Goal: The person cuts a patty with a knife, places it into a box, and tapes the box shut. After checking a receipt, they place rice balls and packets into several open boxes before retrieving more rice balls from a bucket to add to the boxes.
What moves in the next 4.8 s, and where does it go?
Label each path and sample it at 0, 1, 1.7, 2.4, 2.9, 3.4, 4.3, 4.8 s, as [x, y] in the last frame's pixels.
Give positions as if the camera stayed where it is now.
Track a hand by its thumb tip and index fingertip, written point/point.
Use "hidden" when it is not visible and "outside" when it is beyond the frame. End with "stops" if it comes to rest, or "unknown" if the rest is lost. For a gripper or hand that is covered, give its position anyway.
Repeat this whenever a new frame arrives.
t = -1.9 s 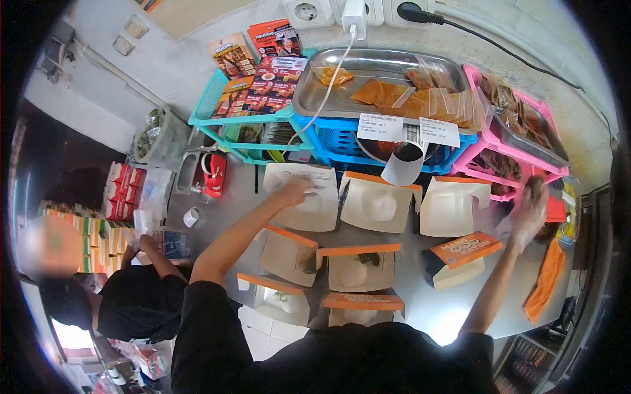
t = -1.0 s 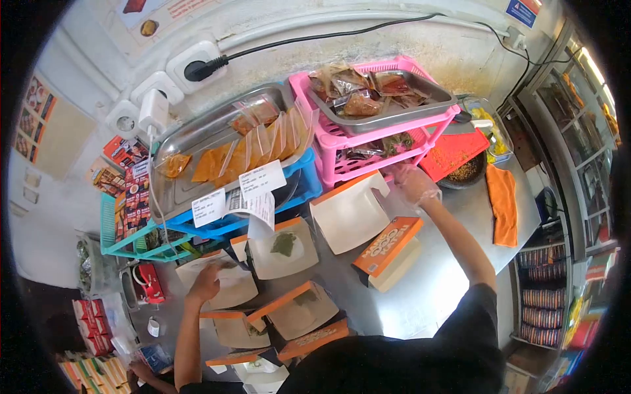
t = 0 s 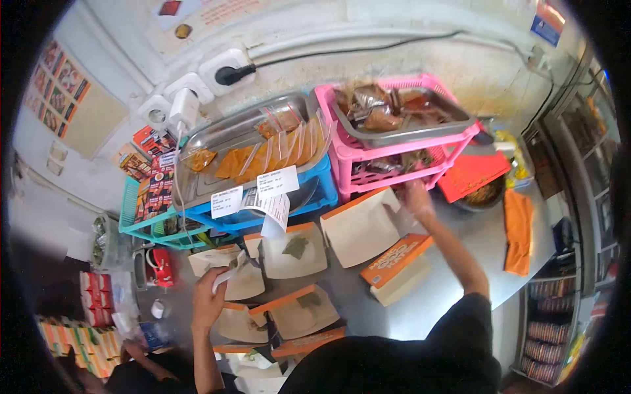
white paper receipt: [227, 275] [263, 374] [217, 373] [201, 349] [193, 332] [179, 347] [239, 317] [255, 302]
brown sauce packets: hidden [311, 378] [260, 369] [256, 344] [239, 315] [215, 324] [230, 286] [240, 261]
small sauce packet: hidden hidden hidden hidden [215, 331] [228, 323] [248, 311] [248, 311]
left hand: [224, 282]/[225, 269] [268, 381]/[278, 380] [230, 381]/[236, 374] [218, 358]/[223, 348] [202, 330]/[206, 321] [187, 343]/[186, 337] [269, 364]/[273, 352] [230, 288]/[275, 274]
right hand: [399, 189]/[397, 177] [305, 366]/[305, 359] [258, 355]/[256, 350] [274, 324]/[268, 315] [209, 337]/[212, 331] [235, 318]/[237, 312] [231, 271]/[230, 268] [419, 185]/[421, 181]

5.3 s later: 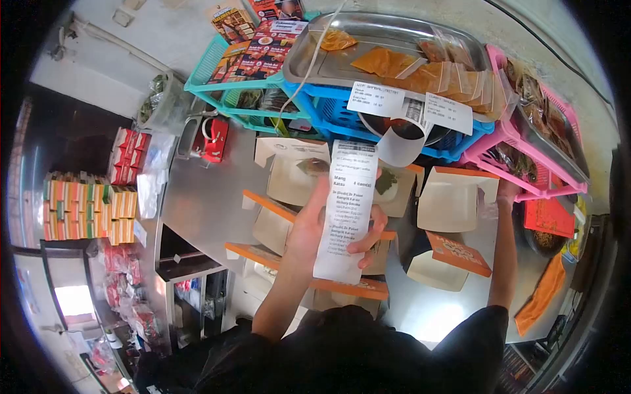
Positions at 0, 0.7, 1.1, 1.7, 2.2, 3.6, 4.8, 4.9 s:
white paper receipt: [346, 212] [295, 255] [241, 277] [366, 314] [439, 324] [457, 382] hidden hidden
left hand: [321, 173]/[376, 170] [267, 214]/[320, 210] [219, 247]/[256, 251] [340, 292]/[386, 293] [418, 309]/[463, 292] [451, 392]/[454, 384] unknown
right hand: [504, 163]/[511, 155] [378, 177]/[380, 175] [385, 222]/[383, 210] [532, 223]/[533, 217] [520, 153]/[520, 144] [465, 383]/[460, 367] unknown

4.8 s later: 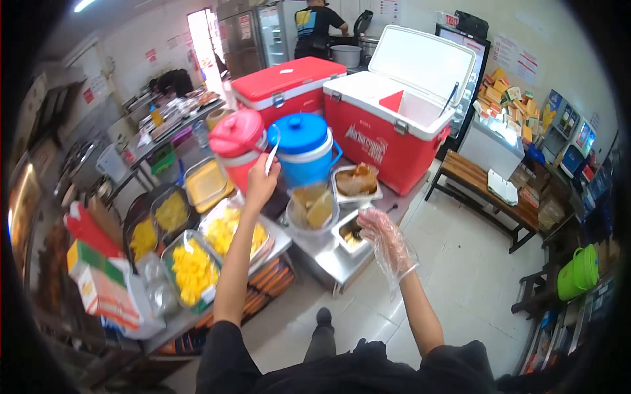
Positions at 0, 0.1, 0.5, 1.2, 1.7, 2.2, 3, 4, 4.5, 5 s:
white paper receipt: [271, 156] [287, 122] [271, 66] [227, 74] [226, 77] [293, 101] [271, 382] hidden hidden hidden
blue bucket lid: [299, 132] [299, 132] [296, 71] [251, 80] [250, 83] [290, 98] [278, 191] hidden hidden hidden
paper-wrapped rice ball: hidden hidden hidden hidden [291, 138] [354, 119] [293, 378] hidden hidden hidden
paper-wrapped rice ball: hidden hidden hidden [295, 129] [320, 130] [355, 131] [327, 379] hidden hidden hidden
left hand: [279, 161]/[273, 157] [293, 131]/[284, 125] [279, 65]/[271, 65] [234, 74]/[229, 74] [234, 77]/[229, 77] [292, 108]/[285, 98] outside/[285, 380] unknown
right hand: [381, 217]/[369, 209] [377, 193]/[367, 190] [328, 122]/[328, 127] [290, 128]/[289, 115] [289, 137]/[284, 128] [356, 112]/[351, 114] [297, 381]/[289, 373] unknown

